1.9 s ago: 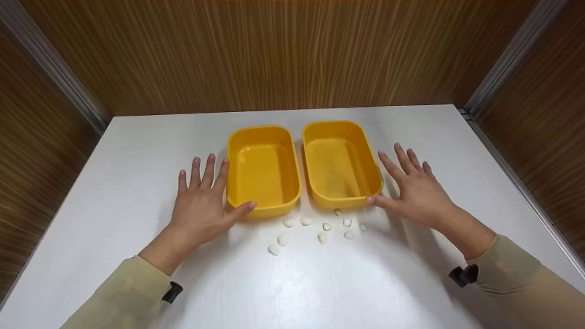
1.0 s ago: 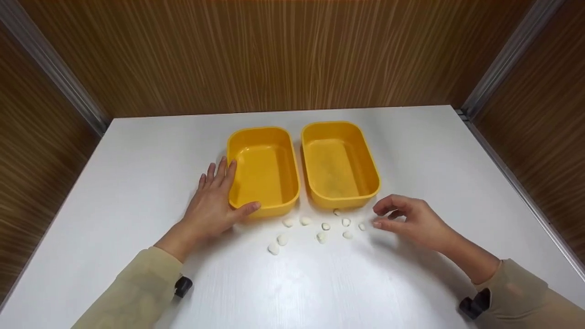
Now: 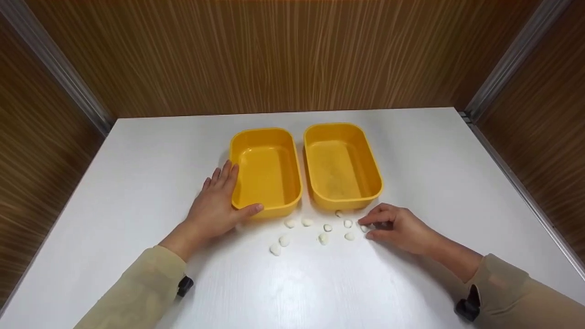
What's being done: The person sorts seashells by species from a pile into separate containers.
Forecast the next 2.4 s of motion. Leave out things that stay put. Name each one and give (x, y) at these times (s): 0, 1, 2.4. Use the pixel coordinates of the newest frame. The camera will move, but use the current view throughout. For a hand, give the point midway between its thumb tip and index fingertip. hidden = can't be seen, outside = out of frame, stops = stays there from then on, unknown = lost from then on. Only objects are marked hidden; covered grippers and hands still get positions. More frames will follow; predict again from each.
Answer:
small white seashell with dark edge: (364, 228) (367, 230) (347, 228)
right hand: (367, 229) (369, 230) (351, 228)

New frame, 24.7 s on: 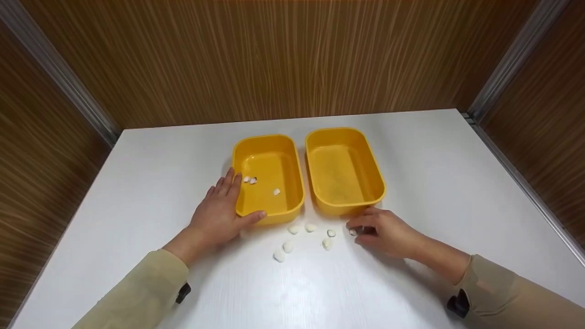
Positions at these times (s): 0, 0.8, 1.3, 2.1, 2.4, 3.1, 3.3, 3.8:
small white and brown seashell: (353, 232) (354, 235) (354, 236) (350, 236) (353, 236) (350, 232) (345, 227) (316, 199)
right hand: (356, 233) (358, 235) (358, 235) (355, 235) (355, 236) (356, 232) (350, 227) (323, 198)

